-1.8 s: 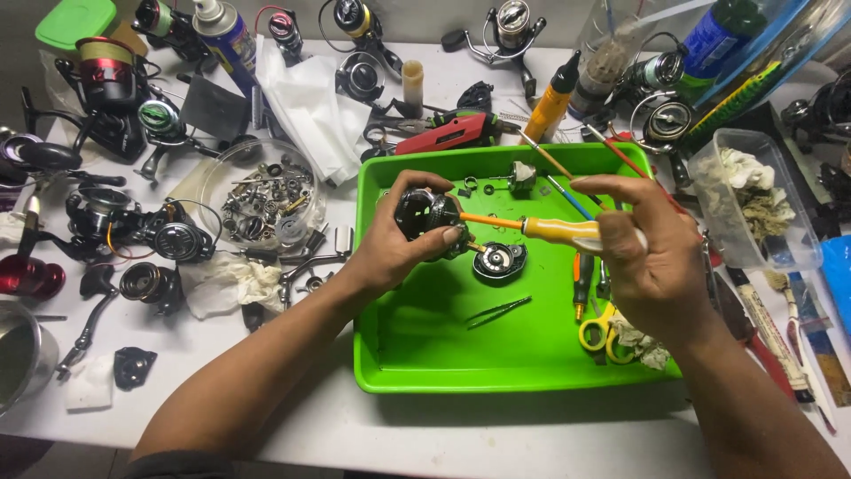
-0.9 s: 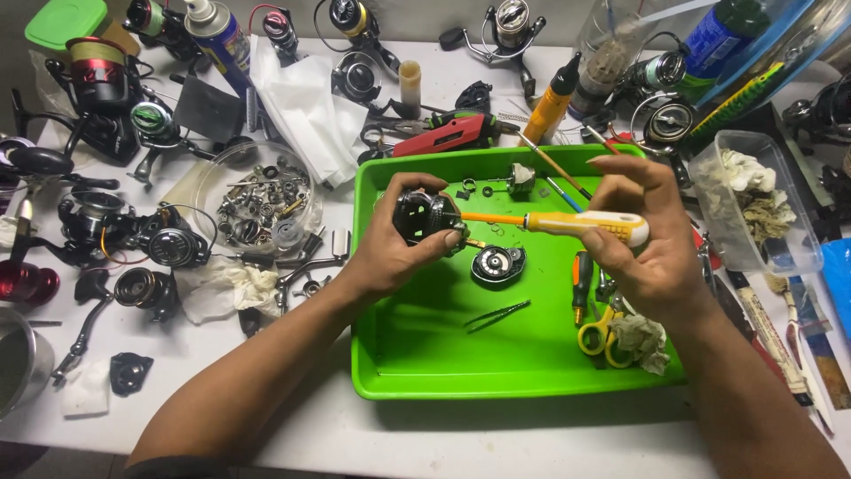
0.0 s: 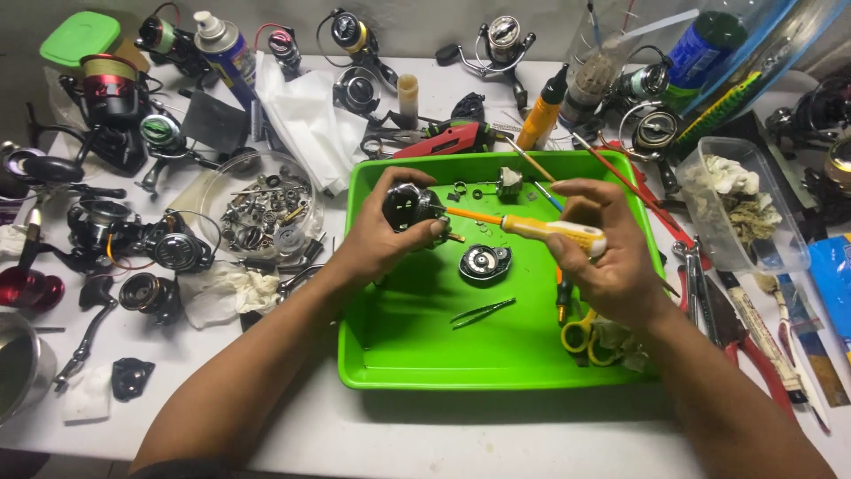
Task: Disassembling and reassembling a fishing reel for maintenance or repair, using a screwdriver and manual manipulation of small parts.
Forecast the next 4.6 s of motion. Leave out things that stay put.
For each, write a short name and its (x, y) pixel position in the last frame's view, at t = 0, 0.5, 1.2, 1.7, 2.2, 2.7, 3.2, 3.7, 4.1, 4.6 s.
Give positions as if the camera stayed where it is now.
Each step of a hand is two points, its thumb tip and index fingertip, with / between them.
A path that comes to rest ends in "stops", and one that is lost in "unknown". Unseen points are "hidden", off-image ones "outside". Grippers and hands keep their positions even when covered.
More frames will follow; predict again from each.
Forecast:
left hand: (440, 234)/(428, 182) (446, 245)/(437, 195) (451, 253)/(438, 204) (453, 253)/(438, 195) (451, 253)/(436, 202) (453, 251)/(440, 203) (445, 238)/(439, 195) (441, 246)/(428, 169) (442, 235)/(438, 193) (443, 237)/(437, 194)
right hand: (554, 241)/(561, 185) (564, 223)/(555, 184) (570, 241)/(576, 189) (565, 240)/(572, 188) (596, 215)/(562, 204) (568, 238)/(576, 182) (580, 229)/(571, 190) (577, 226)/(556, 192) (564, 246)/(584, 174) (584, 230)/(551, 208)

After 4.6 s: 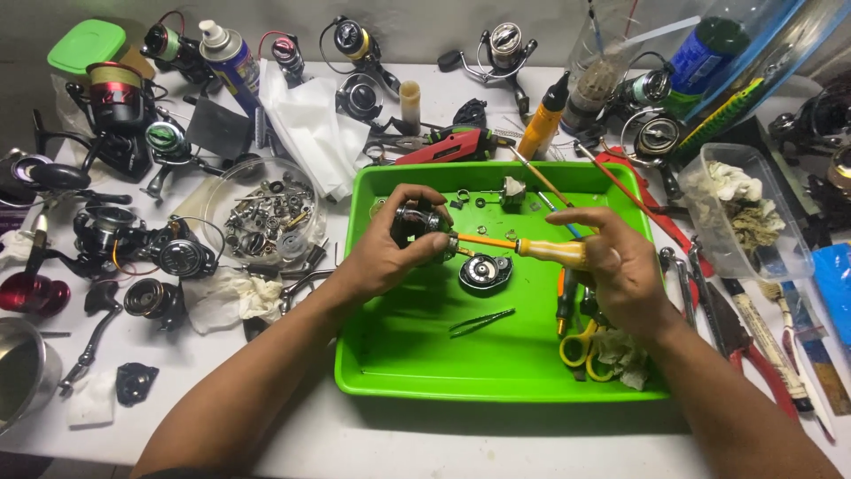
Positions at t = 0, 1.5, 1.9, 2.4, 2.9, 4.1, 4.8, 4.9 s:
black baitcasting reel body: (422, 226) (481, 272) (479, 269) (456, 258) (432, 231) (435, 241) (431, 230) (432, 230)
yellow-handled screwdriver with orange shaft: (536, 249) (546, 248) (544, 254) (528, 267) (532, 256) (522, 267) (532, 257) (533, 261)
left hand: (446, 246)/(440, 203) (488, 367)/(514, 275) (492, 328)/(497, 218) (461, 295)/(478, 227) (445, 267)/(452, 194) (450, 268)/(459, 205) (447, 254)/(449, 194) (446, 256)/(448, 196)
right hand: (587, 240)/(554, 217) (490, 300)/(516, 290) (480, 299)/(508, 290) (521, 316)/(514, 304) (536, 279)/(525, 255) (525, 279)/(514, 260) (575, 237)/(541, 218) (586, 229)/(545, 227)

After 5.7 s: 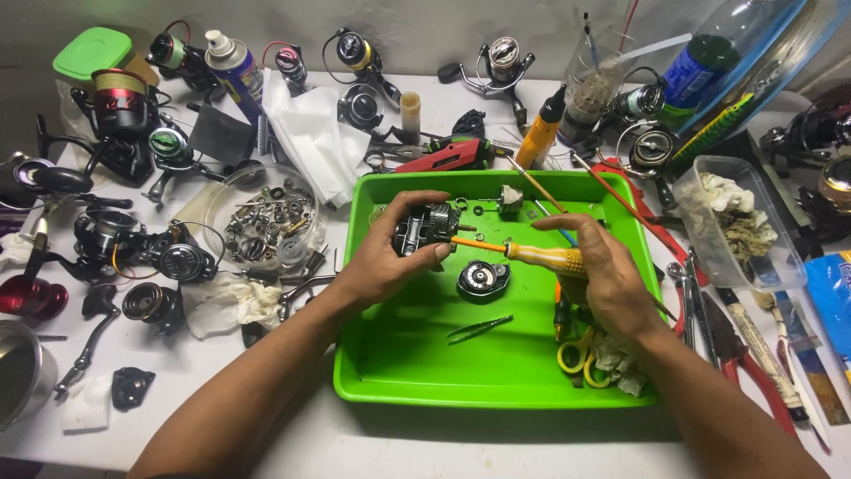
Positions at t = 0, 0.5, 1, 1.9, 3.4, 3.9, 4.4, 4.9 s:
left hand: (445, 251)/(440, 195) (431, 237)/(441, 198) (434, 241)/(445, 202) (433, 239)/(444, 204) (445, 271)/(443, 206) (443, 270)/(443, 209) (441, 268)/(445, 208) (432, 247)/(436, 195)
right hand: (593, 229)/(547, 222) (574, 243)/(546, 222) (556, 261)/(560, 208) (570, 254)/(562, 212) (570, 252)/(566, 204) (574, 250)/(564, 210) (573, 257)/(574, 224) (565, 263)/(559, 238)

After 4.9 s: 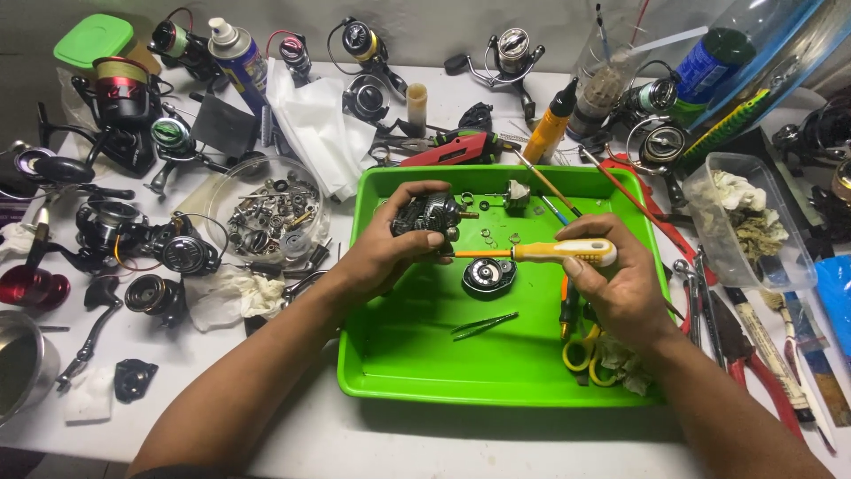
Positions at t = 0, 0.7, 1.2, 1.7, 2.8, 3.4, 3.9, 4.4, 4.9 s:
black baitcasting reel body: (427, 220) (429, 222) (429, 221) (430, 222) (429, 222) (428, 220) (438, 218) (442, 221) (414, 198)
yellow-handled screwdriver with orange shaft: (531, 251) (531, 258) (535, 252) (532, 257) (528, 257) (553, 255) (544, 267) (520, 262) (494, 313)
left hand: (438, 240)/(442, 187) (441, 247)/(442, 192) (442, 243)/(444, 189) (443, 243)/(446, 190) (443, 247)/(443, 191) (443, 239)/(443, 187) (453, 242)/(447, 175) (454, 251)/(437, 173) (433, 214)/(417, 162)
right hand: (572, 258)/(567, 234) (577, 257)/(562, 244) (579, 260)/(575, 236) (572, 263)/(567, 242) (566, 270)/(568, 220) (591, 256)/(587, 235) (493, 269)/(490, 262) (471, 257)/(472, 254) (438, 324)/(433, 318)

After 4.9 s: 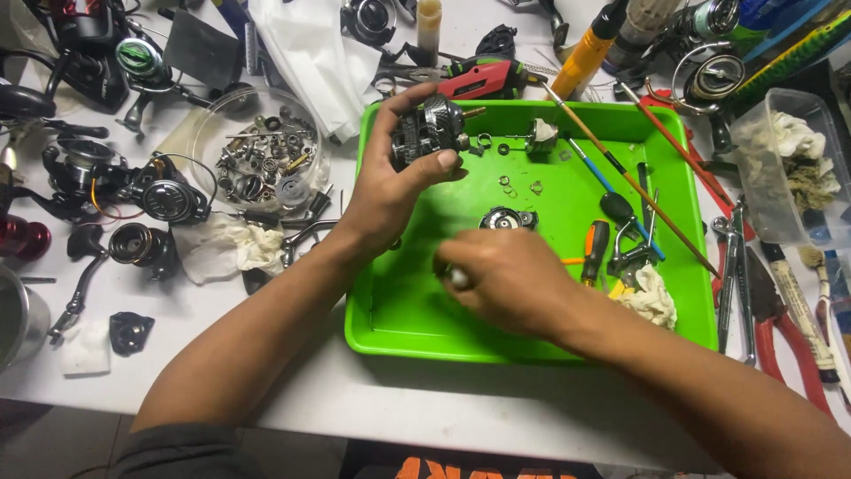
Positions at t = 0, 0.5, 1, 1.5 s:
black baitcasting reel body: (428, 136) (434, 143) (471, 185) (472, 189)
yellow-handled screwdriver with orange shaft: (512, 269) (530, 228) (561, 212) (568, 220)
left hand: (451, 155)/(432, 92) (458, 169)/(444, 102) (492, 226)/(491, 140) (493, 225)/(493, 146)
right hand: (451, 279)/(446, 273) (479, 235)/(484, 230) (498, 203)/(505, 190) (503, 198)/(510, 200)

